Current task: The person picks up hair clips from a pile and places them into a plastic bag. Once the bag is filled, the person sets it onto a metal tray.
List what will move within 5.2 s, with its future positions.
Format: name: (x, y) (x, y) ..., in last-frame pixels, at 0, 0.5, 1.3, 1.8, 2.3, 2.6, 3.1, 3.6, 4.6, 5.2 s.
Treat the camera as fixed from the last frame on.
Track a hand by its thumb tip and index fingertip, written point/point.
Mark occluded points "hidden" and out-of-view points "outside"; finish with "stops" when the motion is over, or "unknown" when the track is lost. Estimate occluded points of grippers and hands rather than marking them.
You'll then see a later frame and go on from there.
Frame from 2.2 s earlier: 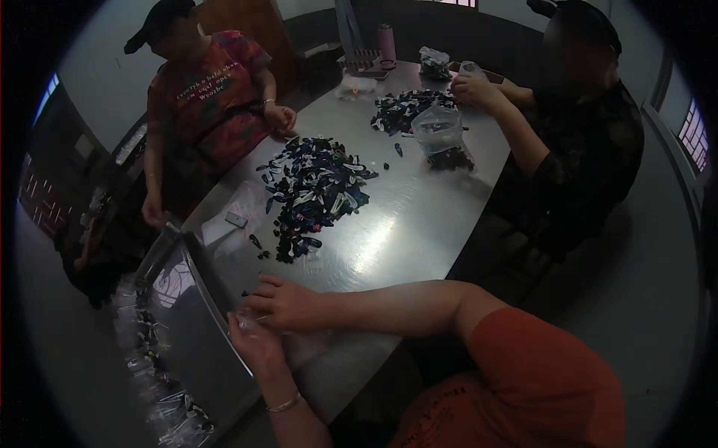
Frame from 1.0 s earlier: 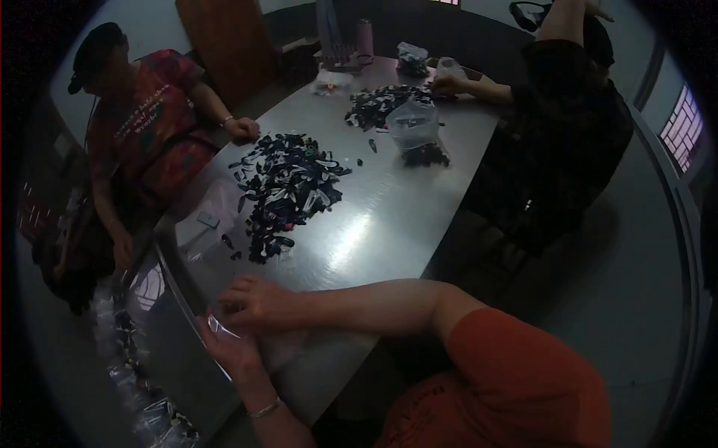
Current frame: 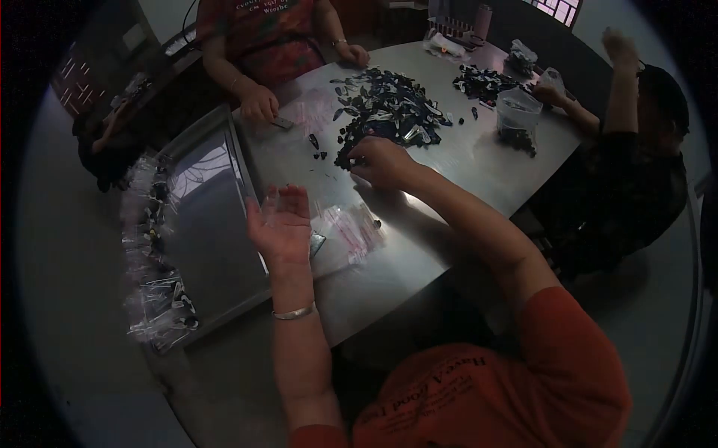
clear plastic zip bag: (283, 213) (264, 212) (263, 217) (265, 211) (293, 211) (297, 210) (304, 210) stops
black snap hair clip: (314, 141) (314, 141) (314, 141) (310, 136) (320, 154) (328, 169) (347, 204) (311, 207) (305, 215) (305, 214)
left hand: (247, 197)/(272, 189) (225, 207)/(250, 192) (218, 212)/(243, 192) (224, 210)/(249, 192) (252, 198)/(275, 191) (258, 196)/(284, 189) (258, 202)/(291, 191) (263, 202)/(298, 190) (262, 204)/(295, 196) (264, 203)/(294, 195)
right hand: (355, 169)/(350, 157) (343, 167)/(343, 163) (324, 157)/(322, 147) (311, 136)/(315, 131) (395, 151)/(395, 145) (383, 161)/(389, 151) (361, 205)/(366, 206) (318, 206)/(319, 198) (392, 172)/(387, 162) (380, 162)/(372, 153)

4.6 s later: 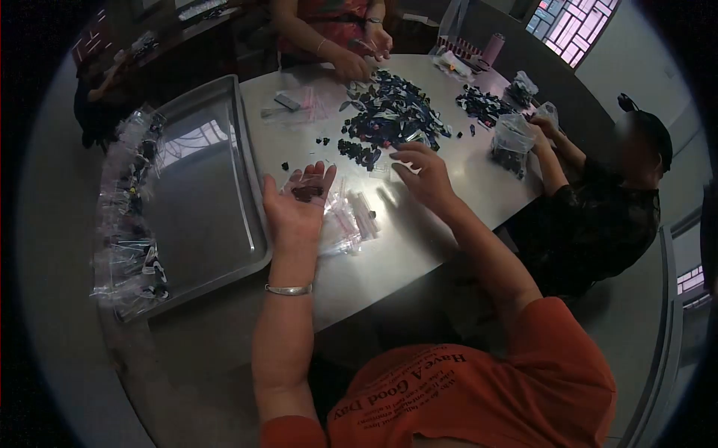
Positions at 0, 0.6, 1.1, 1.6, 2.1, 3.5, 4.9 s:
clear plastic zip bag: (306, 192) (306, 190) (306, 188) (303, 187) (316, 192) (347, 205) (317, 193)
dark snap hair clip: hidden hidden (369, 139) (373, 146) (315, 190) hidden hidden
left hand: (264, 173)/(299, 172) (266, 173)/(298, 171) (265, 171)/(297, 170) (264, 172)/(294, 172) (272, 178)/(310, 174) (317, 172)/(351, 179) (272, 182)/(308, 176)
right hand: (396, 166)/(393, 157) (382, 157)/(376, 148) (375, 155)/(370, 143) (377, 151)/(376, 147) (331, 197)/(327, 188) (284, 162)/(277, 159) (334, 151)/(325, 144)

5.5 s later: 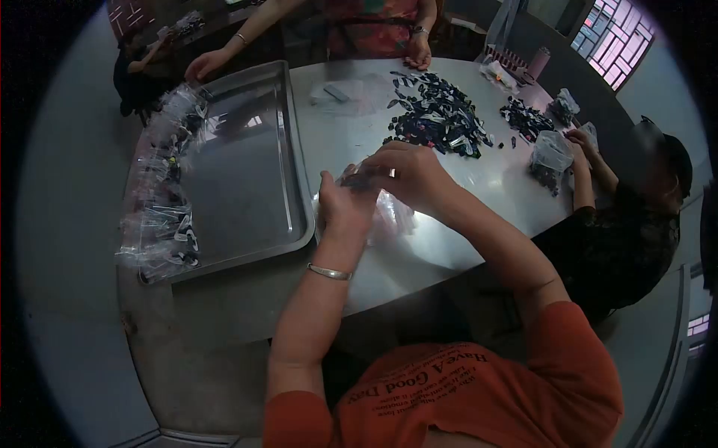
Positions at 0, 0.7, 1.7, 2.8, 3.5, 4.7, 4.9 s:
clear plastic zip bag: (359, 183) (343, 175) (342, 175) (364, 153) (360, 161) (396, 174) (391, 166)
left hand: (323, 169)/(355, 164) (308, 164)/(336, 164) (307, 163)/(336, 159) (336, 153)/(352, 147) (332, 152)/(345, 146) (395, 180)/(386, 171) (391, 172)/(381, 171)
right hand: (377, 178)/(366, 164) (405, 163)/(405, 153) (393, 134)/(392, 131) (393, 139)/(388, 116) (377, 122)/(360, 101) (398, 161)/(389, 128) (407, 149)/(405, 117)

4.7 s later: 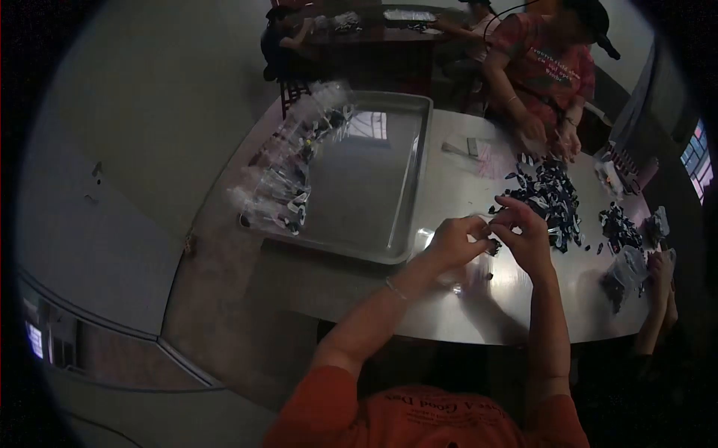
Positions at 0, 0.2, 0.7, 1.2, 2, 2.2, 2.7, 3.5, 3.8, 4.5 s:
clear plastic zip bag: (491, 240) (490, 232) (342, 172) (323, 141) (333, 140) hidden hidden hidden hidden hidden
clear plastic zip bag: hidden hidden (442, 259) (442, 259) (442, 259) (442, 259) (445, 254) (479, 219) (479, 209) (475, 212)
left hand: (489, 244)/(485, 234) (488, 236)/(481, 233) (338, 156)/(338, 158) (323, 134)/(301, 122) (340, 152)/(345, 137) (401, 188)/(410, 172) (443, 263)/(444, 248) (478, 215)/(479, 219) (473, 214)/(475, 219) (479, 219)/(480, 229)
right hand: (496, 229)/(499, 200) (507, 223)/(515, 196) (501, 229)/(501, 223) (491, 238)/(494, 230) (496, 234)/(499, 231) (485, 243)/(484, 238) (464, 262)/(463, 258) (512, 217)/(512, 215) (521, 213)/(517, 209) (498, 228)/(499, 210)

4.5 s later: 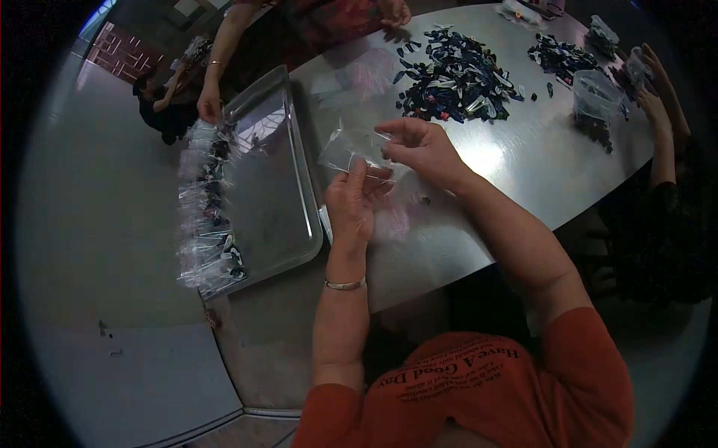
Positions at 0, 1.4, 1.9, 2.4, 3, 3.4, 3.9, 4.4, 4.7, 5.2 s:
clear plastic zip bag: (357, 151) (362, 180) (350, 180) (354, 182) (350, 182) (359, 181) (343, 187) (347, 182) (351, 179) (357, 178)
left hand: (358, 159)/(371, 166) (335, 166)/(349, 150) (319, 172)/(336, 160) (318, 169)/(346, 160) (314, 171)/(338, 163) (324, 167)/(350, 157) (310, 172)/(332, 162) (316, 167)/(337, 160) stops
right hand: (386, 153)/(378, 132) (367, 176)/(364, 166) (373, 171)/(376, 154) (370, 188)/(356, 170) (400, 131)/(397, 124) (377, 191)/(363, 177) (394, 147)/(391, 139) (416, 140)/(410, 130) (418, 129)/(412, 120) (407, 116)/(410, 114)

